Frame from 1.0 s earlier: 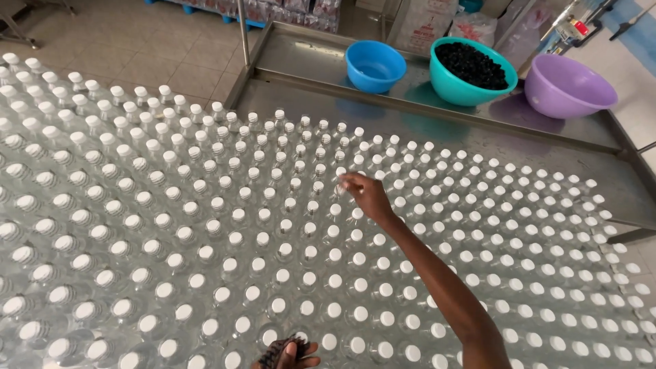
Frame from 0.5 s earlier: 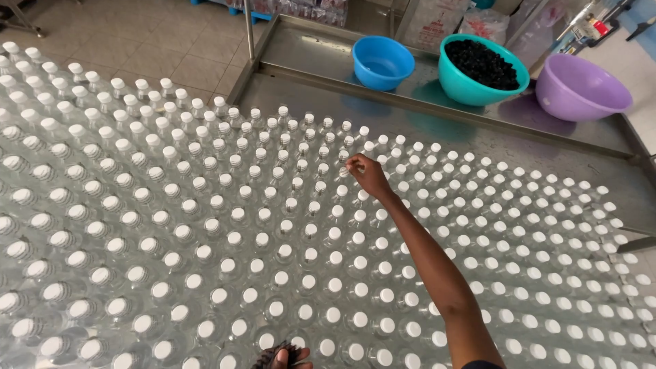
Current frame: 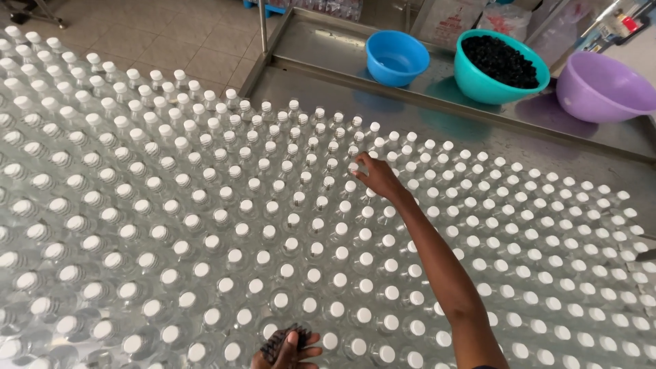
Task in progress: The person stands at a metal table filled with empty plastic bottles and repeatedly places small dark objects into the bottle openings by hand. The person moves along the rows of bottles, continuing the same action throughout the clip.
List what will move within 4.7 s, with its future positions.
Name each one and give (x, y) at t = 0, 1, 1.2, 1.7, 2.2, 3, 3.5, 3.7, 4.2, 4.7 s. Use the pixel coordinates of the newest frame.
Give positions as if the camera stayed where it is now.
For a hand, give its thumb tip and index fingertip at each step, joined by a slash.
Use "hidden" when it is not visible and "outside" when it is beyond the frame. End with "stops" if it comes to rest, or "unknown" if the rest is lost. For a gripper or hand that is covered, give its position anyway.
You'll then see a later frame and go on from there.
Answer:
bunch of black-printed clear cap seals: (281, 343) (289, 342) (279, 349) (269, 357) (278, 355) (304, 331) (265, 359) outside (252, 366) (278, 344)
clear plastic cap seal: hidden (338, 280) (356, 196) (352, 182) (352, 186) stops
clear plastic cap seal: hidden hidden hidden hidden hidden (326, 315) (349, 200) (345, 201) (345, 208) (342, 210)
left hand: (293, 332)/(309, 336) (304, 336)/(319, 338) (293, 340)/(306, 340) (281, 343)/(296, 344) (290, 343)/(306, 346) (325, 321)/(338, 324) (279, 346)/(295, 345) (261, 359)/(279, 355) (264, 353)/(282, 351) (294, 332)/(311, 335)
right hand: (353, 173)/(357, 162) (337, 287)/(333, 273) (363, 197)/(354, 189) (357, 180)/(353, 172) (348, 192)/(348, 175) (328, 328)/(323, 306) (351, 199)/(348, 191) (346, 197)/(342, 191) (342, 211)/(345, 195) (304, 339)/(299, 306)

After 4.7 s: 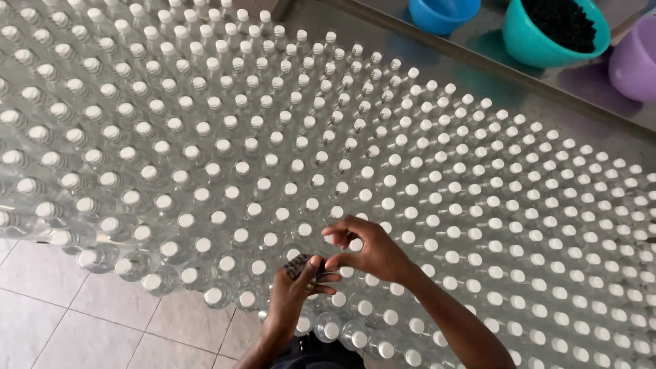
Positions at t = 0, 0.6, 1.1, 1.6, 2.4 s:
bunch of black-printed clear cap seals: (301, 266) (312, 275) (292, 277) (271, 283) (312, 275)
clear plastic cap seal: hidden (335, 262) (367, 173) stops
left hand: (318, 258)/(332, 263) (332, 269)/(342, 273) (309, 268)/(323, 270) (283, 274)/(298, 274) (331, 268)/(345, 279)
right hand: (328, 265)/(324, 236) (337, 268)/(331, 255) (366, 178)/(369, 167) (368, 172)/(370, 164) (329, 281)/(331, 264)

